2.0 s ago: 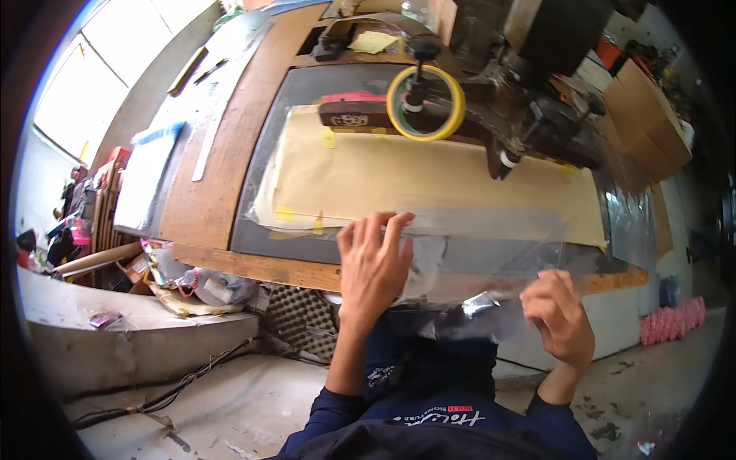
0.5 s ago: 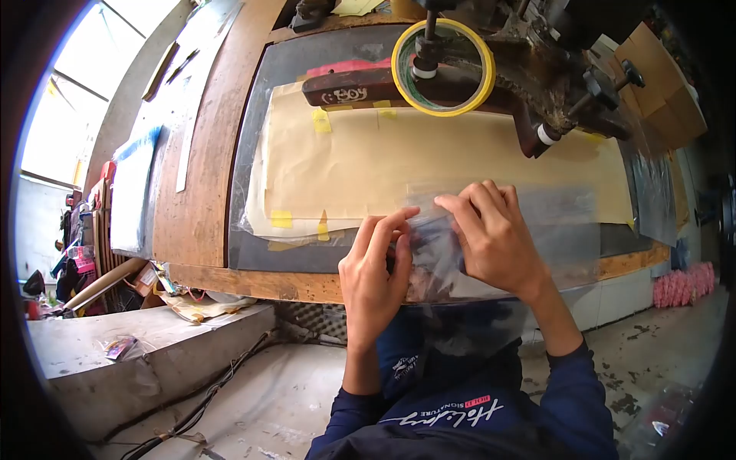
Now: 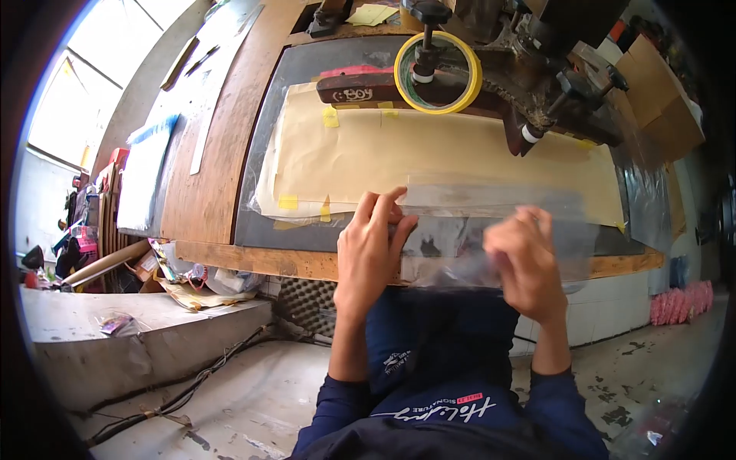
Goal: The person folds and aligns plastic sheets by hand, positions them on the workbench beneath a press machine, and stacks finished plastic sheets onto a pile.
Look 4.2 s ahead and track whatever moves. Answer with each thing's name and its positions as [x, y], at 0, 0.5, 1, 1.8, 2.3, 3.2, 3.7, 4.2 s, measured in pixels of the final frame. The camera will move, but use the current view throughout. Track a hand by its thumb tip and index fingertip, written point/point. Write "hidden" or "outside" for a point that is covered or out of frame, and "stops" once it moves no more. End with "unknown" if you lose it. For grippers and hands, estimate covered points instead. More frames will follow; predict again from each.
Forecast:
bunch of folded clear plastic sheets: [495, 236] [506, 244] [510, 251] [490, 233] [491, 234] [494, 232] [505, 241] [522, 244]
left hand: [409, 214]/[404, 194] [433, 230]/[414, 195] [426, 227]/[422, 200] [405, 203]/[411, 180] [404, 203]/[409, 183] [416, 199]/[408, 188] [419, 193]/[408, 191] [446, 214]/[442, 187]

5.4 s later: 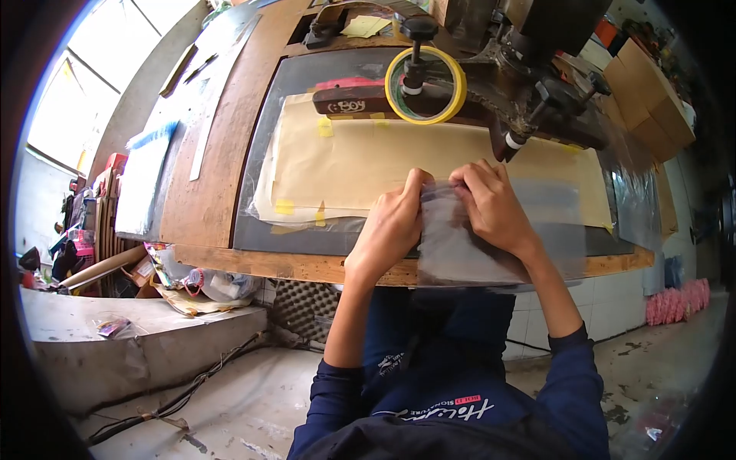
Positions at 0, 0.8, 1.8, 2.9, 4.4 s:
bunch of folded clear plastic sheets: [501, 236] [503, 238] [508, 238] [500, 242] [371, 148]
left hand: [414, 212]/[422, 179] [423, 209]/[427, 183] [435, 219]/[430, 187] [422, 189]/[429, 176] [237, 222]/[206, 201]

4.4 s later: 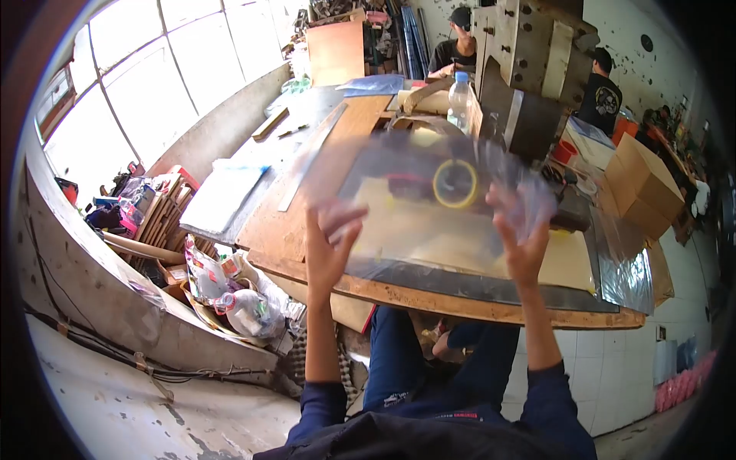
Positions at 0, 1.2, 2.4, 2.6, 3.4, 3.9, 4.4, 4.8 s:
bunch of folded clear plastic sheets: [425, 207] [253, 298] [226, 198] stops
left hand: [355, 219]/[340, 204] [243, 348]/[238, 336] [208, 219]/[206, 220] [209, 217]/[206, 218] [331, 243]/[326, 226] [352, 249]/[325, 224] [455, 317]/[470, 287] [397, 284]/[402, 275]
right hand: [515, 201]/[522, 186] [333, 241]/[327, 236] [347, 259]/[341, 254] [348, 259]/[341, 254] [361, 260]/[361, 237] [566, 302]/[582, 285] [529, 305]/[553, 273] [601, 299]/[618, 286]

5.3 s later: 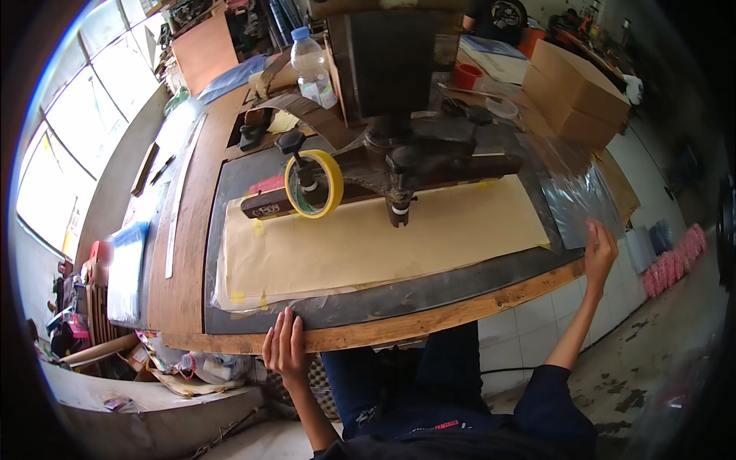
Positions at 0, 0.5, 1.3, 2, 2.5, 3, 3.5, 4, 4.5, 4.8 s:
right hand: [587, 228]/[590, 222] [602, 203]/[610, 217] [613, 205]/[620, 205] [614, 205]/[616, 206] [614, 202]/[615, 206] [617, 208]/[622, 206] [493, 214]/[497, 212] [439, 220]/[434, 191] [443, 221]/[444, 191] [443, 220]/[438, 188]

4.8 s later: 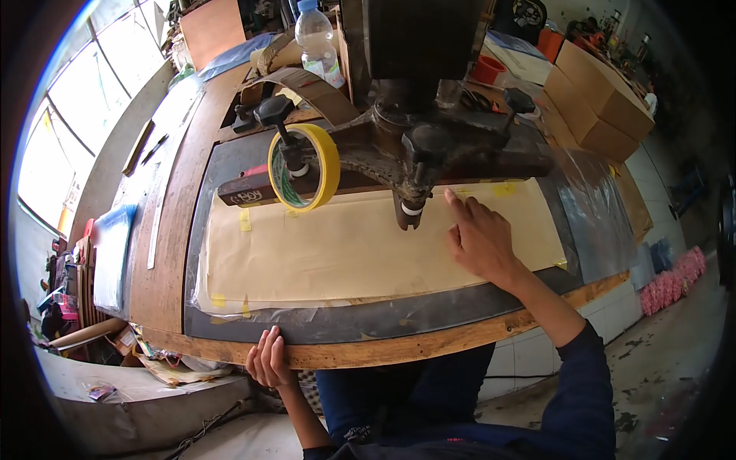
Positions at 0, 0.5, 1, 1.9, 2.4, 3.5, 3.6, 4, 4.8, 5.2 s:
small piece of yellow tape: [462, 192] [462, 192] [461, 196] [463, 224] [407, 370] hidden hidden hidden hidden hidden
left hand: [276, 342]/[276, 340] [276, 342]/[276, 341] [279, 345]/[279, 345] [281, 340]/[284, 342] [366, 405]/[333, 383] [147, 399]/[139, 399] [155, 402]/[150, 400] [164, 379]/[153, 368] [210, 306]/[201, 299] [209, 307]/[202, 300]
right hand: [456, 228]/[454, 191] [459, 231]/[467, 211] [455, 234]/[456, 197] [477, 248]/[459, 218] [451, 369]/[395, 360] [595, 275]/[581, 293] [607, 259]/[605, 270] [594, 252]/[608, 246] [628, 221]/[638, 232] [629, 223]/[642, 225]

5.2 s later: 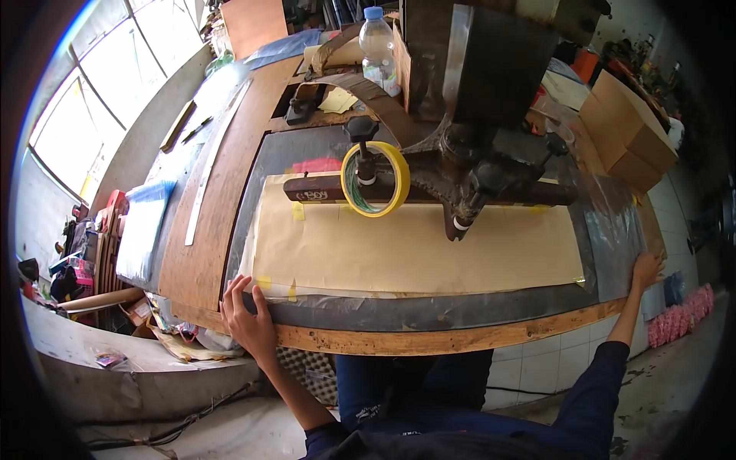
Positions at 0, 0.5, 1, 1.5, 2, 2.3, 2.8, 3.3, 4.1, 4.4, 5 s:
single clear plastic sheet: hidden [616, 239] [616, 239] [619, 237] [625, 214] [668, 162] [588, 309] [500, 387] [439, 352] [446, 320] [444, 313]
left hand: [254, 288]/[246, 281] [254, 289]/[246, 283] [254, 291]/[246, 282] [254, 291]/[246, 283] [256, 292]/[248, 284] [257, 293]/[250, 285] [463, 394]/[457, 352] [437, 393]/[452, 383] [405, 372]/[387, 347] [432, 341]/[414, 310] [430, 329]/[414, 295]
right hand: [644, 253]/[655, 255] [646, 260]/[656, 275] [652, 262]/[652, 271] [648, 270]/[652, 271] [661, 172]/[651, 167] unknown

